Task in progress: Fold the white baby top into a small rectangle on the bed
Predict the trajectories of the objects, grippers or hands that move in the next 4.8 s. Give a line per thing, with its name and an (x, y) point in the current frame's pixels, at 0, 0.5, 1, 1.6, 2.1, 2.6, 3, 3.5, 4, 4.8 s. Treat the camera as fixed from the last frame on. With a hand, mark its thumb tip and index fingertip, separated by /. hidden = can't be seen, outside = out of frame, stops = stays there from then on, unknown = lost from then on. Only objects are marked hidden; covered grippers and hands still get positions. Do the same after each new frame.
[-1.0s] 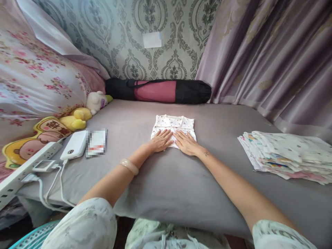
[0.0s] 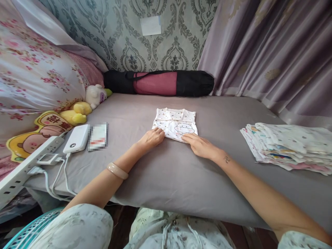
white patterned baby top: (175, 124) (175, 122) (175, 124) (177, 131) (177, 124) stops
left hand: (163, 136)/(161, 138) (166, 135)/(164, 133) (156, 136)/(162, 134) (155, 145)/(163, 144) (157, 124)/(163, 120) (161, 115)/(165, 114) (160, 115)/(161, 115) (160, 115)/(159, 115) (156, 125)/(153, 128) (154, 123)/(153, 125)
right hand: (192, 143)/(179, 140) (187, 137)/(182, 138) (196, 139)/(182, 135) (205, 149)/(187, 146) (202, 130)/(186, 124) (194, 119)/(185, 115) (193, 117)/(193, 116) (193, 117)/(195, 117) (198, 126)/(199, 129) (197, 125)/(199, 129)

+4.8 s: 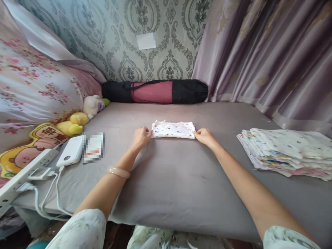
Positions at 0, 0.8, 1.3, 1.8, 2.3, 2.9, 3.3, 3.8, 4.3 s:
left hand: (151, 131)/(149, 133) (168, 129)/(169, 125) (167, 128)/(162, 123) (161, 128)/(156, 123) (162, 129)/(158, 124) (166, 130)/(164, 125) (168, 129)/(166, 125) (171, 132)/(171, 126) (158, 129)/(160, 126)
right hand: (194, 131)/(196, 136) (170, 131)/(169, 125) (177, 129)/(180, 124) (183, 129)/(186, 123) (184, 130)/(188, 124) (179, 130)/(181, 124) (177, 128)/(180, 124) (175, 131)/(176, 125) (168, 129)/(170, 124)

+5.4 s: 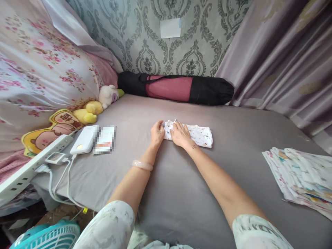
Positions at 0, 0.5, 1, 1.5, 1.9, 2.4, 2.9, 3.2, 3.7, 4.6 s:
left hand: (161, 125)/(164, 121) (155, 121)/(156, 120) (154, 121)/(155, 120) (155, 120)/(156, 120) (156, 121)/(156, 120) (157, 121)/(157, 120) (170, 127)/(171, 125) (176, 133)/(177, 128) (172, 125)/(174, 124) (171, 124)/(172, 123)
right hand: (171, 130)/(174, 123) (168, 129)/(171, 123) (163, 130)/(166, 123) (178, 132)/(179, 126) (181, 130)/(182, 125) (189, 135)/(189, 128) (199, 131)/(203, 126) (197, 134)/(201, 128) (203, 129)/(200, 130) (206, 131)/(202, 129)

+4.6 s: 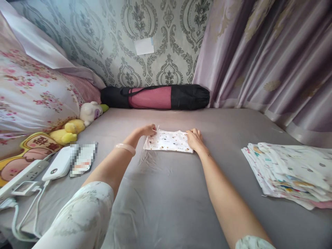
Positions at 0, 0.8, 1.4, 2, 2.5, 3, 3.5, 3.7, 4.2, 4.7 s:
white patterned baby top: (169, 140) (171, 137) (173, 126) (170, 138) stops
left hand: (155, 133)/(156, 132) (149, 130)/(150, 131) (148, 123)/(154, 122) (146, 145)/(154, 144) (157, 138)/(162, 133) (166, 136)/(166, 131) (165, 136)/(161, 131) (163, 135)/(160, 130) (157, 136)/(156, 131) (159, 134)/(157, 128)
right hand: (188, 135)/(185, 134) (194, 134)/(192, 129) (197, 129)/(190, 129) (196, 145)/(188, 145) (181, 135)/(177, 133) (168, 138)/(167, 131) (171, 138)/(175, 130) (175, 138)/(181, 131) (182, 139)/(188, 132) (181, 137)/(185, 130)

